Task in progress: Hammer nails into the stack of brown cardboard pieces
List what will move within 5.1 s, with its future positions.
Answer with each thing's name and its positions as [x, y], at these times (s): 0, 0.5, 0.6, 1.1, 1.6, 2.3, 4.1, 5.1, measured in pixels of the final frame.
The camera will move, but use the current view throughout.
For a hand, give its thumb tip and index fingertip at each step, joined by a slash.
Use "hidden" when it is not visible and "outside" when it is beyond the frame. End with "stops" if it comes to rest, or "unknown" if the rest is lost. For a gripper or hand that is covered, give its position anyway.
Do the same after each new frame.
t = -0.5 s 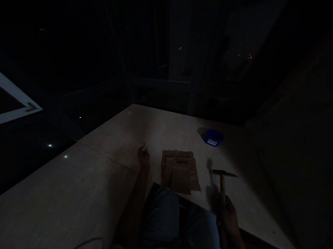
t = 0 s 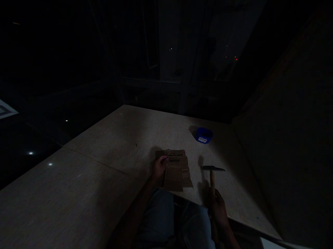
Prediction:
hammer with wooden handle: [212, 181] [212, 181] [212, 182] [211, 181] [209, 180] [176, 167] [207, 176] [211, 177]
left hand: [167, 159]/[168, 158] [167, 160]/[169, 158] [168, 161]/[169, 159] [168, 161]/[171, 160] [168, 162]/[170, 158] [168, 164]/[169, 158] [170, 162]/[172, 160] [145, 155]/[146, 149]
right hand: [207, 190]/[206, 190] [207, 190]/[206, 189] [206, 190]/[206, 189] [205, 189]/[205, 189] [204, 189]/[205, 190] [175, 174]/[173, 171] [204, 182]/[204, 189] [206, 186]/[204, 188]

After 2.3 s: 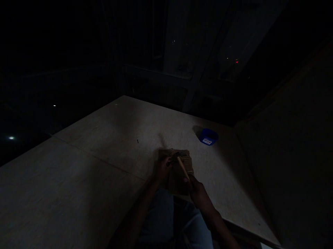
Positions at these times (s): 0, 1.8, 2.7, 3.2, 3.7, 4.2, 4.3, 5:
hammer with wooden handle: [184, 170] [214, 180] [217, 182] [215, 181] [213, 181] [214, 184] stops
small dark nail: [137, 141] [137, 141] [137, 141] [145, 146] [155, 152] [167, 159] [168, 159] [172, 160]
left hand: [171, 164]/[173, 158] [175, 163]/[176, 161] [147, 153]/[149, 147] [136, 141]/[136, 144] [138, 139]/[138, 141] [166, 160]/[167, 159] [167, 161]/[169, 160] [171, 162]/[174, 160]
right hand: [184, 178]/[180, 174] [211, 187]/[210, 194] [212, 191]/[209, 192] unknown

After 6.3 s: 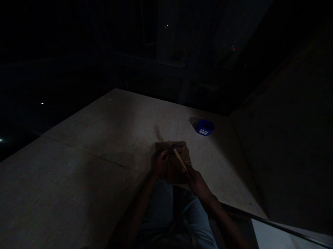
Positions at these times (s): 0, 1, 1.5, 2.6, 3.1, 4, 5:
hammer with wooden handle: [181, 161] [182, 161] [205, 173] [197, 164] [195, 163] [195, 166] [196, 170]
left hand: [168, 155]/[169, 150] [169, 155]/[168, 151] [168, 155]/[168, 149] [178, 154]/[179, 153] [176, 155]/[177, 151] [173, 155]/[174, 151] [172, 155]/[174, 152]
right hand: [183, 169]/[178, 166] [183, 167]/[179, 164] [206, 182]/[202, 184] [197, 171]/[192, 171] [195, 170]/[189, 170] [195, 173]/[190, 173] [194, 177]/[190, 176]

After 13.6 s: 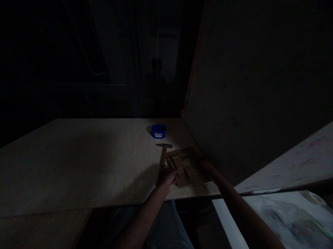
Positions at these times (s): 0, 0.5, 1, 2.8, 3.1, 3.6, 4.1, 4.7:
hammer with wooden handle: [163, 160] [163, 160] [163, 160] [153, 165] [130, 169] [63, 178] [53, 182] [55, 184]
stack of brown cardboard pieces: [187, 168] [187, 171] [146, 171] [37, 231] stops
left hand: [179, 170]/[178, 172] [178, 175]/[177, 172] [129, 181]/[130, 177] outside outside outside outside outside

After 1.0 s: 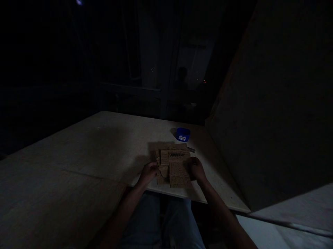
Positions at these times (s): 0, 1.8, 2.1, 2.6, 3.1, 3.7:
hammer with wooden handle: [190, 150] [180, 161] [163, 159] [116, 153] [108, 154] [109, 156]
stack of brown cardboard pieces: [173, 165] [95, 187] stops
left hand: [160, 168]/[160, 166] [59, 209]/[62, 205] [57, 209]/[62, 204] [49, 213]/[56, 208] stops
right hand: [189, 163]/[187, 159] [182, 162]/[186, 162] [171, 161]/[171, 162] [126, 156]/[129, 155] [120, 157]/[123, 156] [120, 159]/[124, 158]

